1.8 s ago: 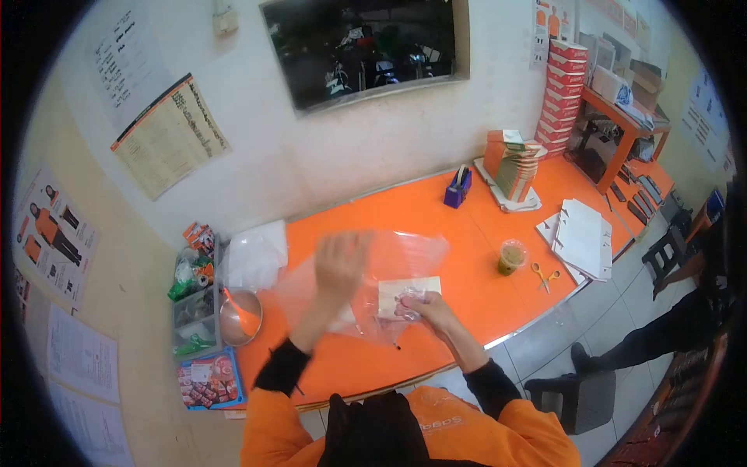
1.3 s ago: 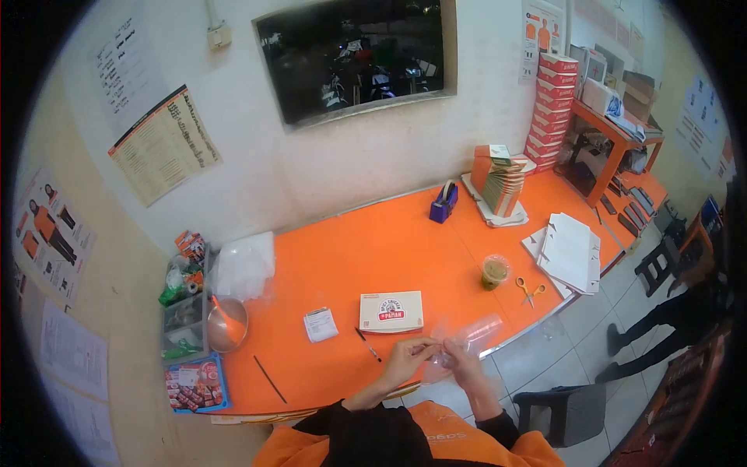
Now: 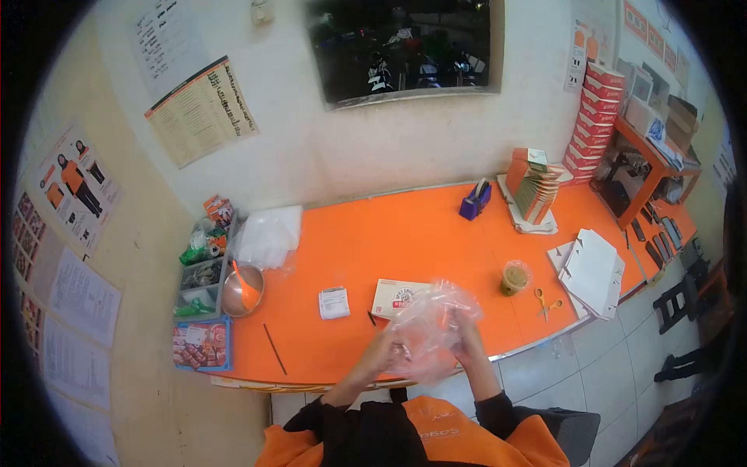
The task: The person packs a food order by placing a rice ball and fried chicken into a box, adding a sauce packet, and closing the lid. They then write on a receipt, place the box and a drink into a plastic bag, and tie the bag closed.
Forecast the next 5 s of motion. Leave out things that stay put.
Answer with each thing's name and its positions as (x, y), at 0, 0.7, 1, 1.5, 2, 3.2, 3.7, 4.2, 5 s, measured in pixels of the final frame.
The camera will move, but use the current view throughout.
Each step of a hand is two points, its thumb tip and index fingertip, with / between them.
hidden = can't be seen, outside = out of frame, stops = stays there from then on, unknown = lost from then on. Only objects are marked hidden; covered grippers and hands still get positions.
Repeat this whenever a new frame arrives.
large clear plastic bag: (430, 329) (369, 298) (363, 287) (347, 254) (367, 233) (350, 219) (334, 228) (361, 243) (433, 302)
cream and red food box: (403, 301) (403, 301) (403, 301) (403, 301) (403, 301) (405, 306) (366, 250) (356, 226) (426, 282)
left hand: (387, 325)/(405, 335) (347, 311)/(357, 307) (330, 289)/(346, 286) (300, 266)/(288, 256) (309, 224)/(313, 206) (350, 252)/(345, 247) (354, 274)/(357, 265) (407, 314)/(415, 295) (437, 288)/(443, 285)
right hand: (465, 307)/(454, 304) (394, 295)/(386, 297) (382, 297)/(380, 295) (410, 238)/(414, 240) (433, 196)/(423, 187) (403, 307)/(409, 288) (369, 240)/(363, 247) (367, 225)/(359, 223) (440, 275)/(428, 271)

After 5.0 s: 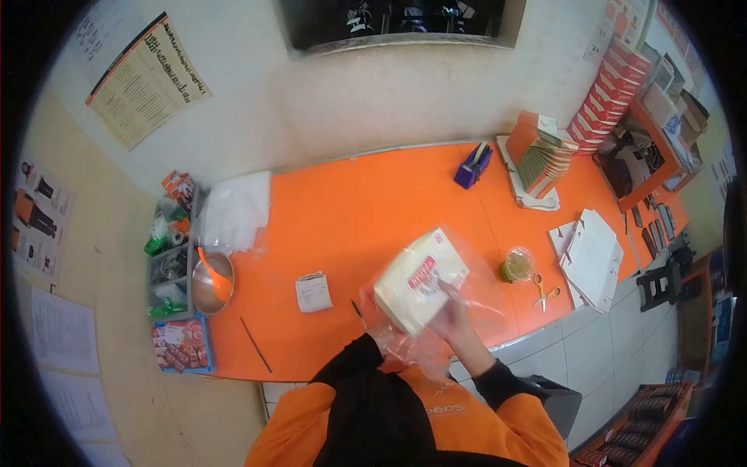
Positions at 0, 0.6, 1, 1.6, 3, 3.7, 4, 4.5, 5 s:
large clear plastic bag: (430, 304) (421, 278) (426, 276) (454, 287) hidden (412, 279) stops
clear plastic utensil pack: hidden hidden hidden (145, 258) (156, 228) (159, 222) (173, 232) (163, 223) (158, 223)
left hand: (434, 287)/(441, 281) (403, 334)/(404, 309) (367, 290)/(366, 295) (383, 325)/(397, 309) (159, 237)/(157, 232) (169, 233)/(168, 237) (169, 231)/(169, 231) (160, 233)/(158, 226) (172, 237)/(166, 221)
right hand: (441, 282)/(425, 272) (466, 274)/(470, 258) (512, 250)/(511, 251) (455, 299)/(430, 279) (165, 219)/(167, 219) (165, 196)/(174, 205) (168, 163)/(169, 169) (182, 237)/(184, 232) (177, 217)/(177, 214)

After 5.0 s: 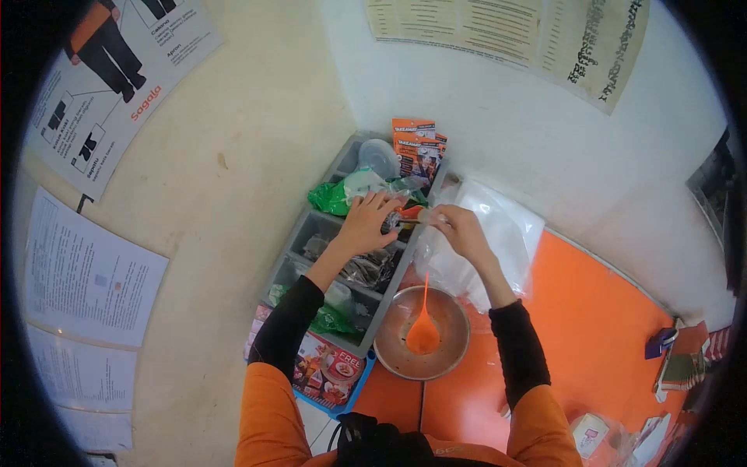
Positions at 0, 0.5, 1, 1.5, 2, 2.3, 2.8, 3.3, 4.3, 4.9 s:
large clear plastic bag: (598, 437) (598, 437) (598, 437) (614, 461) (609, 434) (620, 455) hidden hidden (609, 463) outside
white paper receipt: (519, 402) (519, 402) (519, 402) (519, 402) (519, 402) (519, 402) (519, 402) (555, 408) (592, 447) (606, 457)
black plastic utensil: (413, 221) (527, 258) hidden (604, 448) hidden hidden hidden hidden hidden hidden
left hand: (395, 232)/(401, 203) (519, 279)/(514, 233) outside outside/(629, 460) (619, 461)/(626, 456) (624, 466)/(627, 464) outside/(609, 459) (552, 409)/(552, 396) outside (619, 464)/(625, 457)
right hand: (436, 220)/(436, 214) (546, 241)/(533, 223) unknown

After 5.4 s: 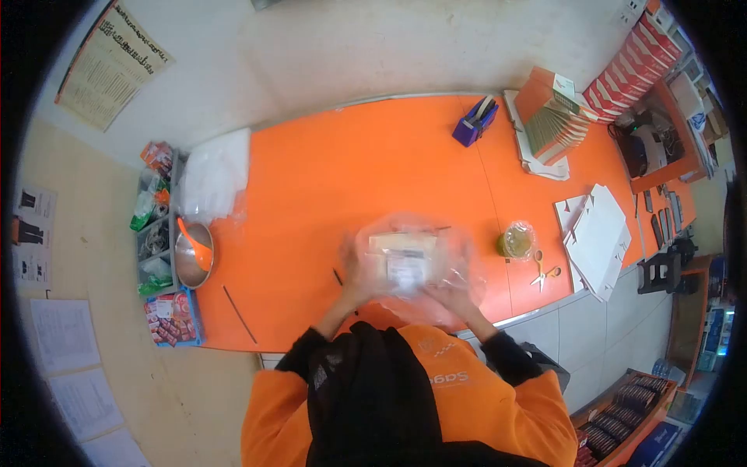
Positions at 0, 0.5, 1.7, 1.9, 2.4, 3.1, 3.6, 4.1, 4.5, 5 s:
large clear plastic bag: (411, 269) (405, 255) (379, 279) (316, 304) (242, 310) (253, 309) (241, 313) (247, 308) (243, 298) (230, 295)
cream and red food box: (404, 259) (404, 259) (404, 259) (341, 322) (274, 287) (286, 295) (284, 299) (267, 288) (266, 294) (266, 295)
white paper receipt: (406, 270) (406, 270) (406, 270) (364, 315) (257, 311) hidden hidden (260, 285) (272, 313) (270, 314)
left hand: (396, 286)/(374, 252) (423, 261)/(422, 243) (324, 208)/(361, 184) (313, 226)/(333, 211) (224, 340)/(218, 319) (252, 316)/(253, 308) (248, 314)/(250, 306) (244, 308)/(241, 296) (246, 301)/(240, 290) (242, 297)/(241, 286)
right hand: (426, 289)/(444, 256) (415, 284)/(422, 252) (367, 279)/(361, 286) (302, 307)/(303, 312) (238, 302)/(216, 291) (136, 284)/(138, 285) (167, 265)/(169, 266) (233, 280)/(232, 276) (253, 300)/(245, 293) (248, 296)/(245, 287)

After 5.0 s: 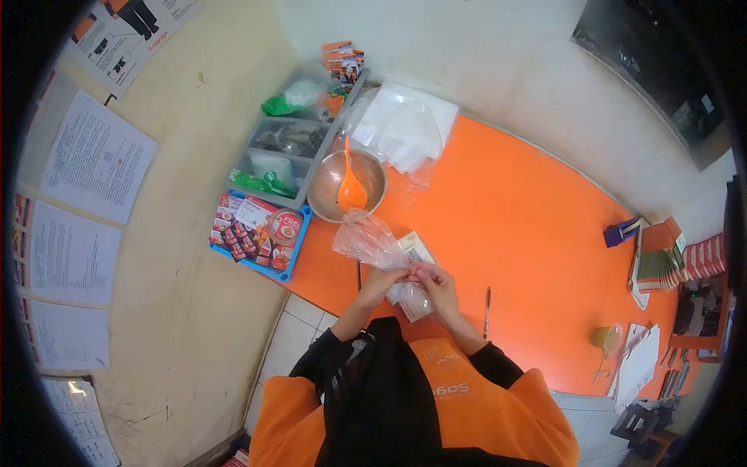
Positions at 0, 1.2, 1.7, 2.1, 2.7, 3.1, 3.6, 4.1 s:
large clear plastic bag: (391, 259) (442, 259) (481, 243) stops
cream and red food box: (410, 276) (441, 269) (478, 256) stops
white paper receipt: (411, 299) (439, 276) (471, 250) stops
pack of small clear bags: (271, 166) (271, 166) (271, 166) (261, 162) (466, 295) (532, 366) (544, 370) (546, 342)
left hand: (408, 269)/(407, 257) (455, 265)/(449, 248) (357, 171)/(340, 158) (266, 152)/(254, 151) (429, 302)/(437, 269) (556, 368)/(558, 349) (584, 365)/(578, 359) (591, 343)/(587, 334)
right hand: (419, 272)/(417, 262) (473, 260)/(471, 259) (513, 232)/(510, 226) (519, 222)/(517, 222) (548, 265)/(545, 246) (599, 354)/(595, 349) (607, 340)/(600, 340) (598, 328)/(590, 329)

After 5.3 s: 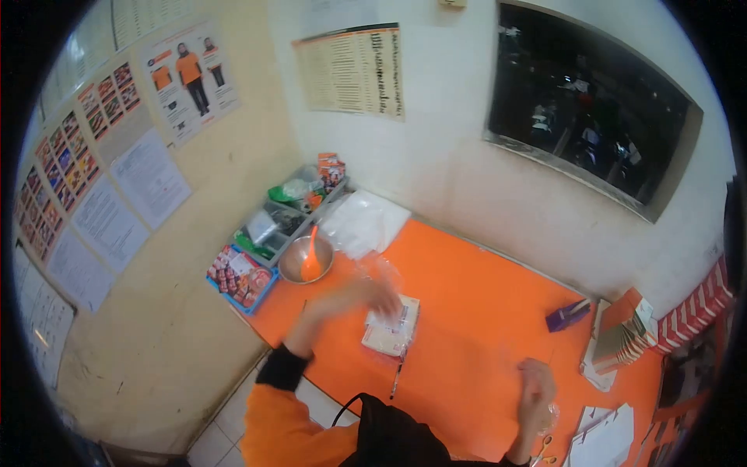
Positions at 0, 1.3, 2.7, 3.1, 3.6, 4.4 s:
small clear plastic bag: (514, 368) (470, 393) (477, 384) (468, 388) (468, 392) (473, 376)
left hand: (374, 295)/(395, 306) (467, 398)/(454, 395) (464, 387)/(468, 388) (464, 388)/(467, 388) (456, 383)/(460, 388) (471, 393)/(480, 371)
right hand: (523, 373)/(523, 370) (465, 390)/(466, 393) (486, 385)/(487, 380) (475, 392)/(477, 393) (491, 388)/(482, 391) (488, 382)/(490, 386)

